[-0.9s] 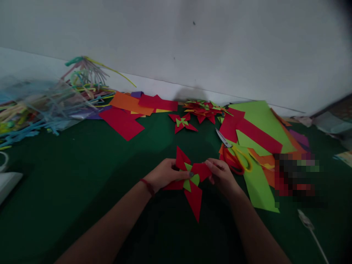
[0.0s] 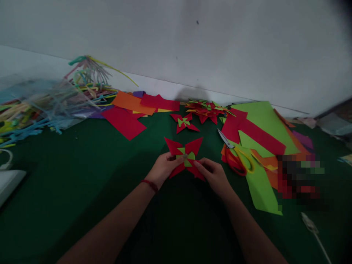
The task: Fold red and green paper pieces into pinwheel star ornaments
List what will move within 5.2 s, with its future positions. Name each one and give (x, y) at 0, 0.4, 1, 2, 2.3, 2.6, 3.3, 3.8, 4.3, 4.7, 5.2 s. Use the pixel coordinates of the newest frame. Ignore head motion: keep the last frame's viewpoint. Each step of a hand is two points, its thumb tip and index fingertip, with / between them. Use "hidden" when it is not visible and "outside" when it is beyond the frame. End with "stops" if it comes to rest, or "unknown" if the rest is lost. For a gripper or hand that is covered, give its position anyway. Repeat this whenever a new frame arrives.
red paper pinwheel star with green center: (186, 157) (186, 158) (191, 153) (194, 165) (199, 166) (189, 178) (190, 171) (187, 175) (187, 182) (195, 147) (197, 149)
left hand: (187, 156)/(188, 154) (189, 160)/(188, 156) (180, 151)/(180, 147) (193, 167)/(193, 162) (175, 144)/(180, 147) (185, 163)/(186, 163) (188, 160)/(189, 157) (181, 150)/(182, 153) (191, 156)/(191, 155) (198, 127)/(196, 128) (197, 131)/(197, 132)
right hand: (196, 164)/(194, 169) (195, 164)/(193, 168) (204, 160)/(202, 156) (200, 161)/(196, 158) (205, 162)/(201, 162) (196, 173)/(191, 171) (197, 165)/(193, 163) (195, 169)/(190, 167) (192, 172)/(185, 170) (200, 133)/(197, 132) (199, 141)/(199, 140)

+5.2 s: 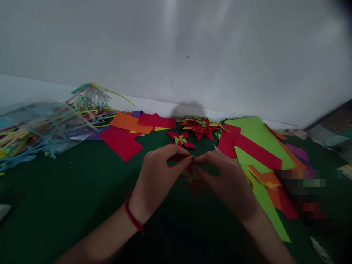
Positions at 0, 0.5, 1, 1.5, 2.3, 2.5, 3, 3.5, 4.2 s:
red paper pinwheel star with green center: (193, 176) (193, 166) (196, 168) (194, 173) (177, 161) (180, 178) (177, 193) (178, 190) (174, 195)
left hand: (191, 158)/(192, 158) (192, 159)/(194, 155) (193, 162)/(197, 159) (194, 166)/(197, 165) (186, 155)/(186, 152) (186, 155)/(190, 152) (188, 161)/(192, 159) (193, 164)/(194, 163) (192, 166)/(194, 167)
right hand: (195, 166)/(194, 165) (201, 166)/(199, 164) (203, 169)/(202, 168) (200, 170)/(197, 166) (187, 169)/(182, 158) (190, 166)/(180, 167) (201, 164)/(196, 155) (202, 165)/(199, 162) (202, 169)/(199, 165)

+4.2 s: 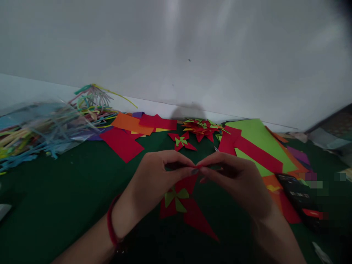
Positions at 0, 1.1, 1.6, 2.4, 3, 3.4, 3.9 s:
red paper pinwheel star with green center: (176, 197) (177, 204) (183, 188) (181, 200) (185, 188) (184, 187) (185, 195)
left hand: (194, 168)/(195, 168) (195, 171)/(193, 175) (194, 168)/(198, 169) (199, 173)/(203, 173) (196, 164)/(194, 168) (195, 161)/(194, 158) (195, 159)/(193, 163)
right hand: (203, 171)/(200, 167) (202, 170)/(199, 170) (201, 162)/(199, 166) (201, 163)/(208, 177) (199, 162)/(199, 171) (197, 172)/(193, 176) (198, 177)/(196, 183)

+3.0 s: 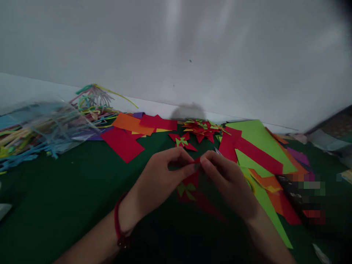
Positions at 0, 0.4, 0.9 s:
left hand: (197, 165)/(196, 169) (196, 161)/(195, 158) (196, 160)/(194, 164)
right hand: (201, 163)/(200, 171) (198, 173)/(195, 177) (199, 177)/(197, 184)

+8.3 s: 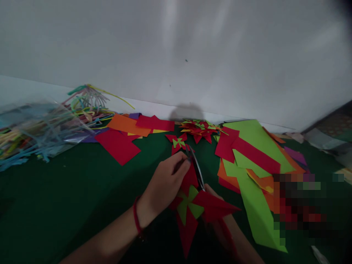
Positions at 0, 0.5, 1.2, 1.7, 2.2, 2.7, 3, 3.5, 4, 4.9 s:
red paper pinwheel star with green center: (188, 202) (188, 203) (186, 196) (187, 203) (174, 200) (184, 210) (184, 204) (179, 193) (184, 194) (181, 202)
scissors with red and yellow handles: hidden hidden (224, 172) (224, 171) (212, 184) (213, 192) (216, 182) (221, 174) (218, 176) (218, 178)
left hand: (190, 160)/(188, 172) (188, 160)/(187, 172) (188, 157)/(187, 170) (194, 164)/(198, 172) (189, 162)/(194, 169) (200, 178)/(202, 182) (191, 167)/(191, 173) (180, 154)/(180, 159) (180, 154)/(180, 159) (175, 168)/(175, 172)

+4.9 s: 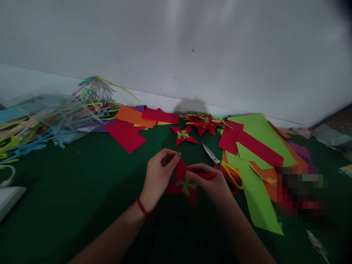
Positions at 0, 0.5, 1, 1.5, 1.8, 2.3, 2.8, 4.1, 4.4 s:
red paper pinwheel star with green center: (186, 184) (189, 188) (192, 191) (188, 182) (190, 174) (191, 176) (191, 172) (182, 170) (184, 167)
left hand: (180, 154)/(180, 158) (188, 162)/(186, 164) (186, 163)/(187, 165) (185, 161)/(185, 163) (191, 151)/(191, 152) (192, 153)/(193, 154) (190, 148)/(191, 154) (187, 148)/(185, 154) (185, 153)/(180, 161)
right hand: (190, 172)/(188, 170) (191, 171)/(192, 175) (192, 173)/(194, 176) (204, 164)/(204, 152) (194, 159)/(190, 160) (195, 160)/(191, 163) (195, 159)/(191, 160) (190, 158)/(185, 157) (194, 153)/(190, 152)

